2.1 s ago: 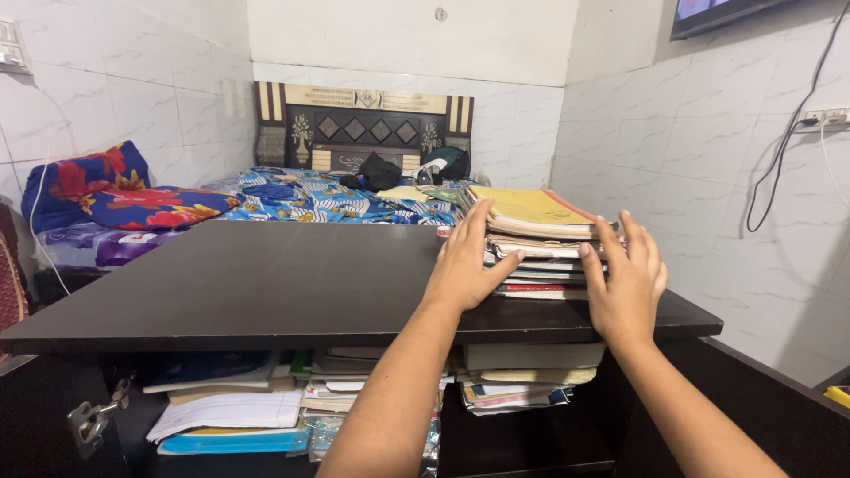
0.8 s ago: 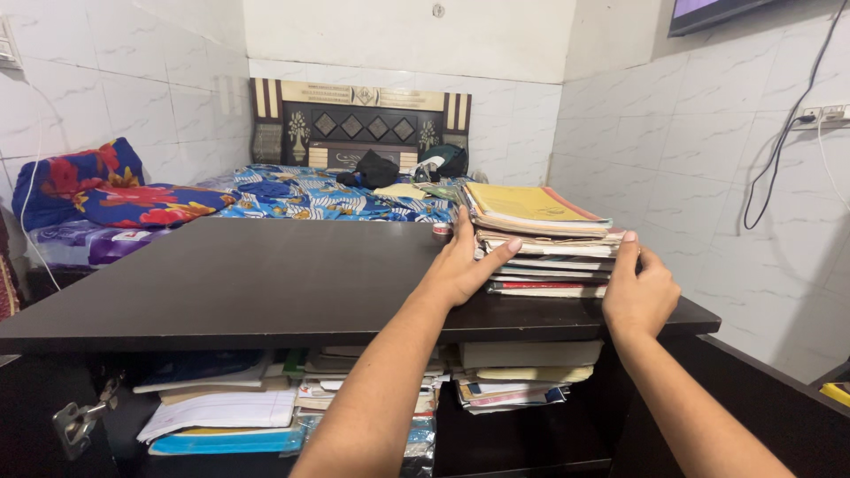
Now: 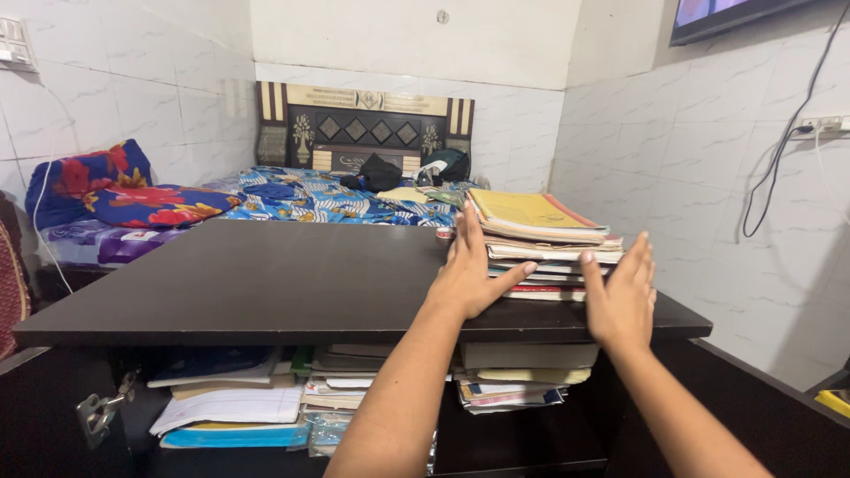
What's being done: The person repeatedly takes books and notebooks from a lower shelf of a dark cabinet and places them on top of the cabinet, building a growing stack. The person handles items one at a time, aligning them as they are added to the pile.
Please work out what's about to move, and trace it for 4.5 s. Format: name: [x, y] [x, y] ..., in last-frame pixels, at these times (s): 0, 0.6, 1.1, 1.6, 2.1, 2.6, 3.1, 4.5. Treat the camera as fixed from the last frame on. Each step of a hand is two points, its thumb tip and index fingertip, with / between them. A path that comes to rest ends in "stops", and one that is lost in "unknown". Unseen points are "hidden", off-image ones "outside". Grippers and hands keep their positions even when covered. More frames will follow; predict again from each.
left hand: [533, 270]/[460, 202] [532, 301]/[451, 231] [519, 353]/[455, 257] [523, 401]/[457, 287] [526, 451]/[459, 321] outside/[466, 369] outside/[477, 427] outside
right hand: [586, 254]/[650, 237] [571, 304]/[644, 263] [585, 338]/[666, 287] [587, 381]/[675, 311] [585, 427]/[675, 352] outside/[680, 421] outside/[620, 473] outside

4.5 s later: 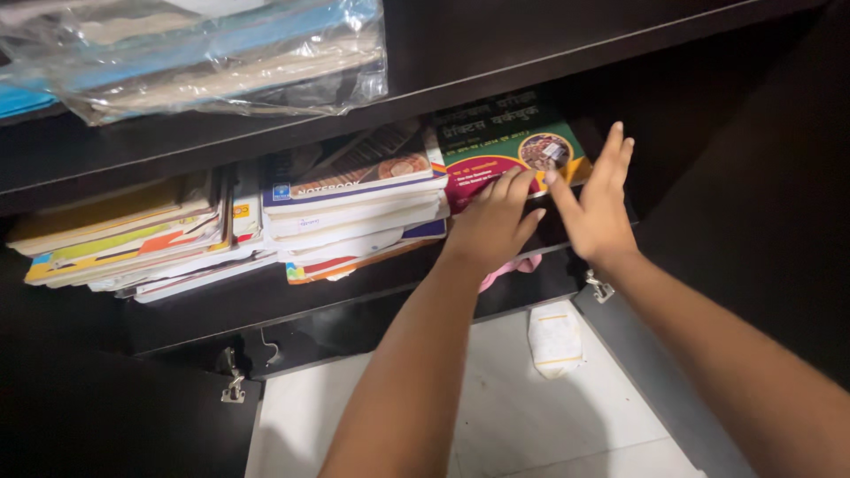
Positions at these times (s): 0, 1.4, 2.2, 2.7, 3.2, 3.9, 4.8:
green and maroon workbook: [502, 135] [511, 123] [526, 123] [541, 130] [539, 138] [523, 185] [535, 222]
left hand: [539, 217]/[527, 174] [507, 192]/[491, 156] [528, 199]/[490, 156] [511, 179]/[470, 148] [526, 191]/[480, 159] [501, 244]/[477, 225] [488, 224]/[462, 208]
right hand: [549, 177]/[623, 128] [570, 135]/[591, 143] [576, 147]/[616, 143] [604, 159]/[648, 128] [600, 167]/[635, 152] [576, 227]/[615, 208] [582, 233]/[589, 258]

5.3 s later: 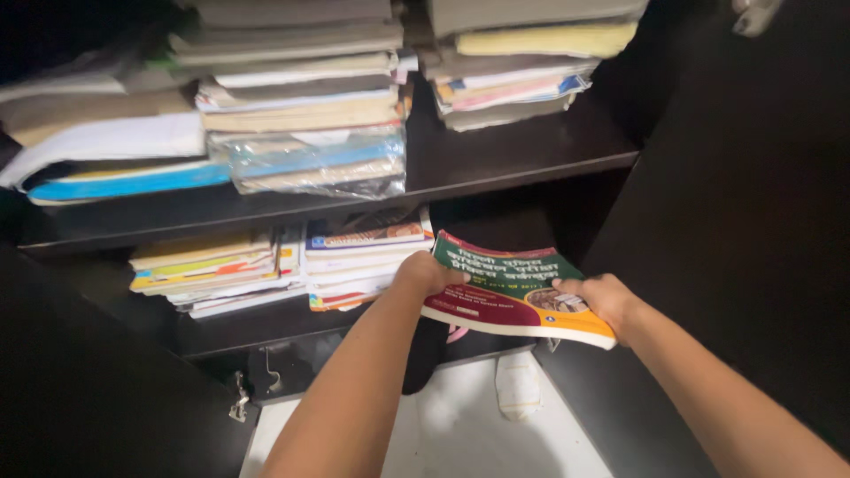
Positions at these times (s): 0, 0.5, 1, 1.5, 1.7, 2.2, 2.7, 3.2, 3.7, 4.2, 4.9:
green and maroon workbook: [511, 287] [551, 287] [618, 277] [789, 128] outside hidden hidden outside outside outside outside
left hand: [467, 279]/[449, 272] [491, 267]/[456, 260] [524, 245]/[500, 252] [622, 89]/[572, 114] outside/[623, 15] unknown
right hand: [556, 281]/[562, 304] [627, 291]/[632, 318] [785, 300]/[749, 323] outside unknown

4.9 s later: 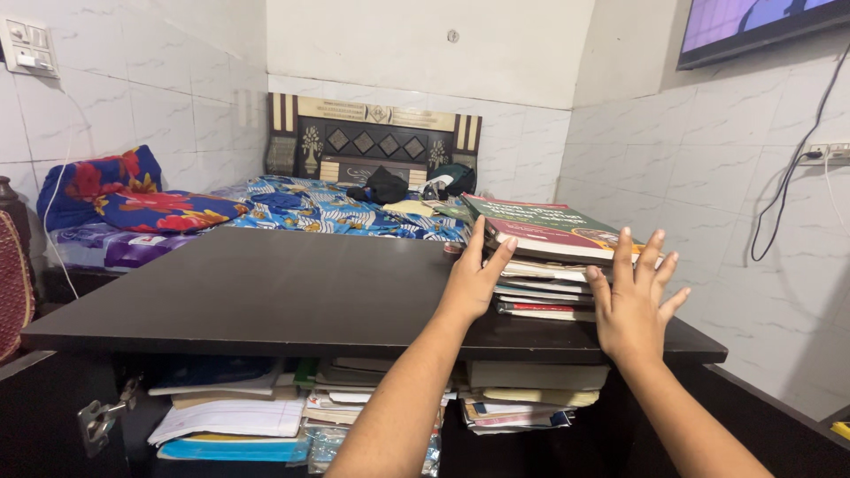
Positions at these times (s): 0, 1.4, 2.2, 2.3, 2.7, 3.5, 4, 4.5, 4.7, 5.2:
left hand: [514, 242]/[482, 215] [513, 326]/[459, 288] [424, 432]/[393, 378] [419, 441]/[389, 385] outside/[368, 452] outside outside outside outside outside/[361, 477]
right hand: [590, 268]/[626, 230] [577, 349]/[598, 324] [490, 459]/[549, 385] [486, 470]/[547, 392] outside/[509, 466] outside outside outside outside outside

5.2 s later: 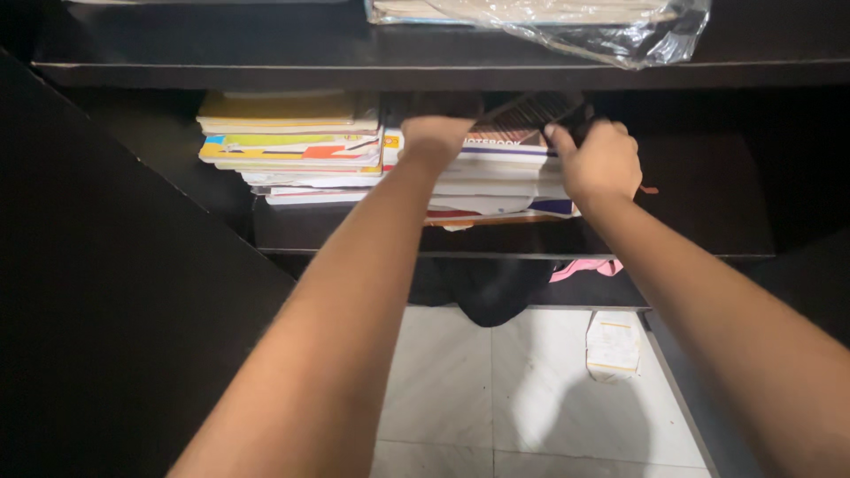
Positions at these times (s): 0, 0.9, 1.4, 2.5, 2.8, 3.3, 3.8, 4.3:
picture-cover notebooks: [502, 127] [480, 118] hidden hidden hidden hidden hidden hidden
left hand: [487, 107]/[476, 95] [467, 144]/[454, 146] [471, 225]/[445, 177] [479, 175]/[464, 180] [503, 184]/[488, 213] [638, 201]/[587, 218] outside/[684, 154] unknown
right hand: [547, 129]/[586, 143] [537, 164]/[580, 159] [552, 207]/[548, 209] [585, 190]/[578, 209] [641, 191]/[625, 205] [811, 217]/[749, 237] outside unknown

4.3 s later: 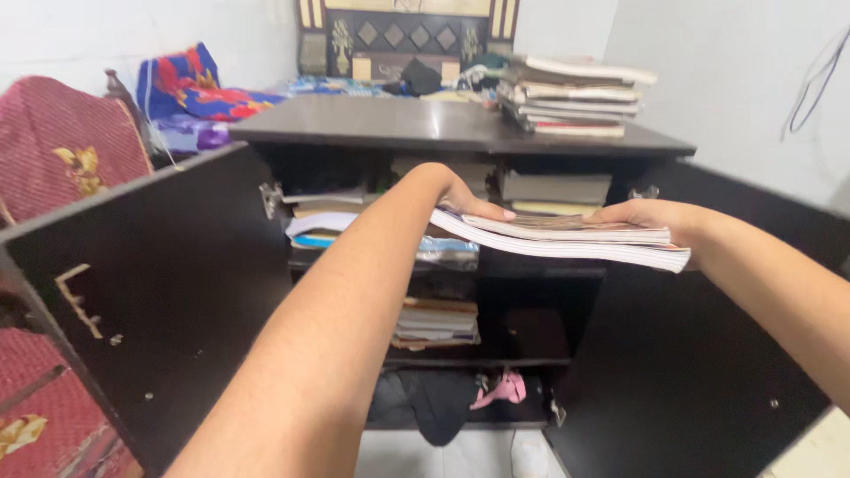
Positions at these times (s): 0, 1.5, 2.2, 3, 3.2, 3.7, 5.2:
picture-cover notebooks: [558, 234] [460, 126] [441, 115] [441, 109] stops
left hand: [511, 222]/[466, 229] [412, 110]/[408, 115] [400, 121]/[382, 116] [426, 136]/[406, 102] [429, 133]/[415, 110] [425, 124]/[403, 107] [418, 113]/[383, 99]
right hand: [596, 216]/[591, 237] [509, 116]/[508, 125] [490, 121]/[486, 123] [463, 139]/[489, 115] [459, 135]/[486, 117] [462, 128]/[490, 113] [482, 122]/[503, 109]

